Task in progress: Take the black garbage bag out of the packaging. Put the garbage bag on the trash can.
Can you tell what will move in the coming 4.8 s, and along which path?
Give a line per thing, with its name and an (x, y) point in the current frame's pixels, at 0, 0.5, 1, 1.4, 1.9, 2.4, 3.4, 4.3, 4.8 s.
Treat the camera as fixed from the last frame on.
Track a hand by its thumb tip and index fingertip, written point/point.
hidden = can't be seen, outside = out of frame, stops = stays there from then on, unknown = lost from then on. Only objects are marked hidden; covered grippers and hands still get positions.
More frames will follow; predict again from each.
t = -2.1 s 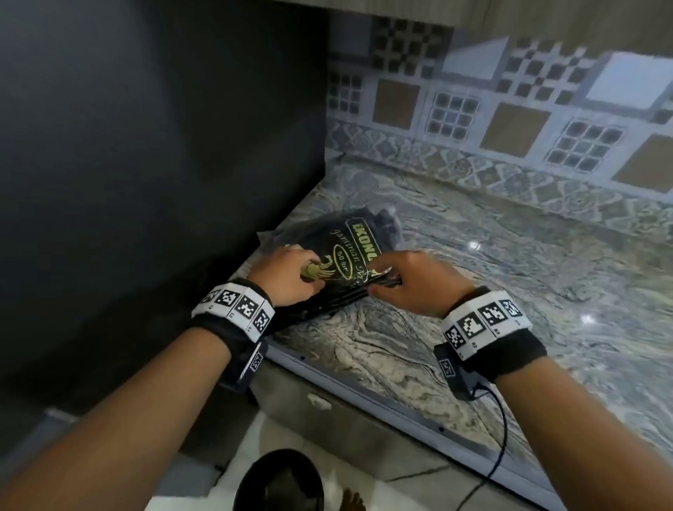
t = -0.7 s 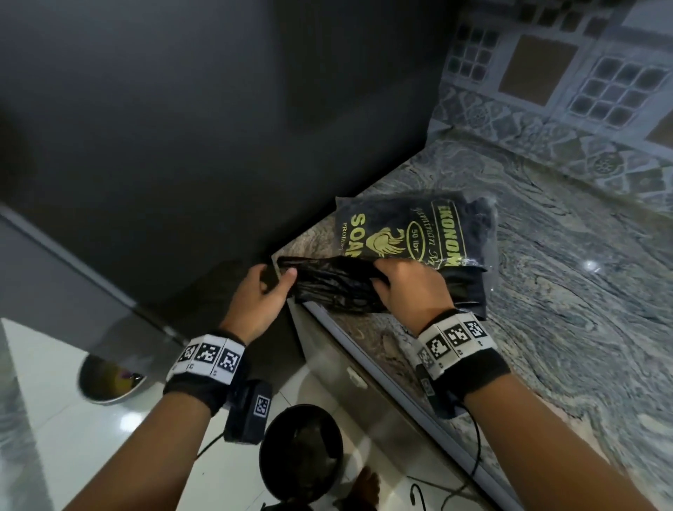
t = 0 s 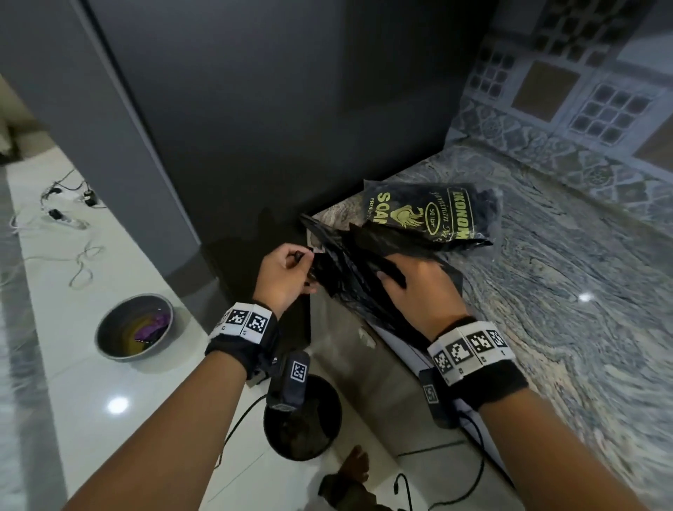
black garbage bag: (360, 276) (287, 317) (208, 383) (223, 366) (249, 371) (264, 369) (303, 380) (304, 386) (301, 394)
left hand: (311, 254)/(314, 256) (219, 278)/(224, 275) (189, 318)/(194, 317) (156, 338)/(157, 331) (183, 363)/(182, 362) (212, 389)/(213, 386) (273, 402)/(275, 400) (278, 391)/(281, 387) (281, 412)/(281, 413)
right hand: (381, 274)/(378, 264) (322, 317)/(302, 270) (211, 318)/(228, 297) (254, 309)/(258, 317) (284, 310)/(300, 329) (295, 326)/(304, 333) (322, 334)/(332, 347) (328, 352)/(329, 356) (328, 376)/(328, 375)

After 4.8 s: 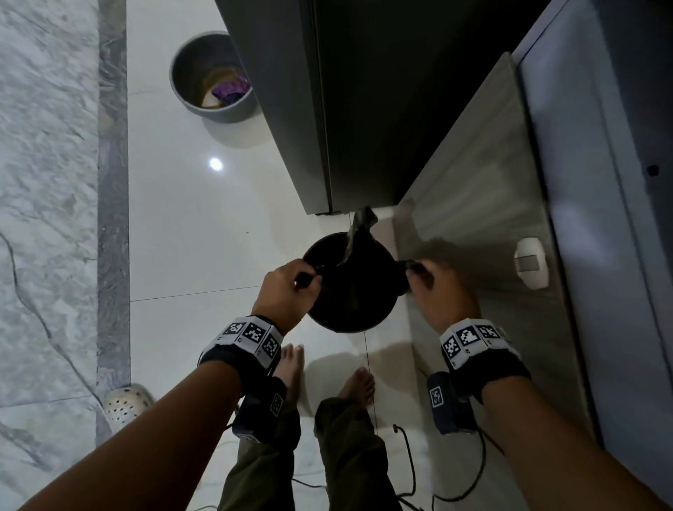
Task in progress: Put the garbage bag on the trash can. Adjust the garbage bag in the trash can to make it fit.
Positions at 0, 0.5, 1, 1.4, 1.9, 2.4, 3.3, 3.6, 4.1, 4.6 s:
black garbage bag: (357, 272) (340, 275) (335, 275) (339, 262) (339, 258) (336, 258) (334, 257) (338, 266) (345, 276) (344, 283)
left hand: (318, 278)/(319, 279) (291, 281)/(287, 275) (277, 265)/(263, 251) (272, 261)/(259, 244) (309, 257)/(308, 261) (305, 254)/(306, 237) (309, 253)/(298, 231) (311, 263)/(302, 254) (311, 301)/(306, 266) (309, 317)/(312, 293)
right hand: (409, 270)/(409, 268) (376, 294)/(364, 293) (398, 281)/(407, 289) (391, 266)/(401, 256) (389, 256)/(396, 254) (382, 250)/(384, 251) (378, 233)/(388, 240) (381, 235)/(386, 260) (392, 287)/(398, 270) (382, 312)/(388, 297)

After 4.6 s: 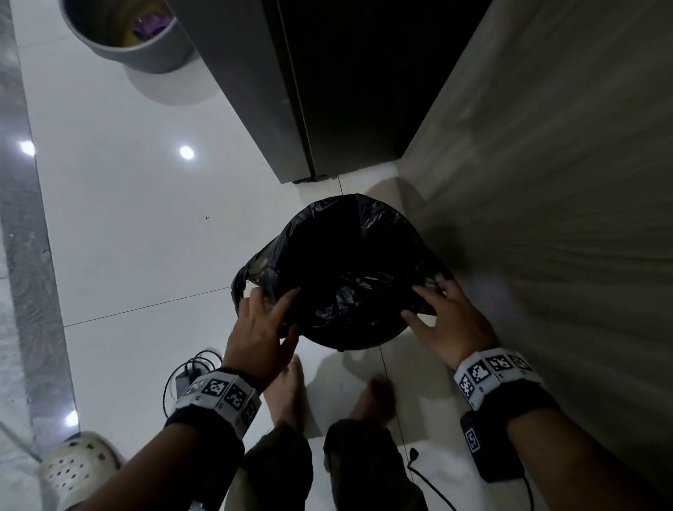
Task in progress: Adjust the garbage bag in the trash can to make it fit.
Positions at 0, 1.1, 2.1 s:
left hand: (297, 331)/(297, 293) (307, 346)/(316, 342) (346, 328)/(331, 323)
right hand: (409, 310)/(413, 285) (421, 322)/(419, 316) (367, 273)/(363, 259)

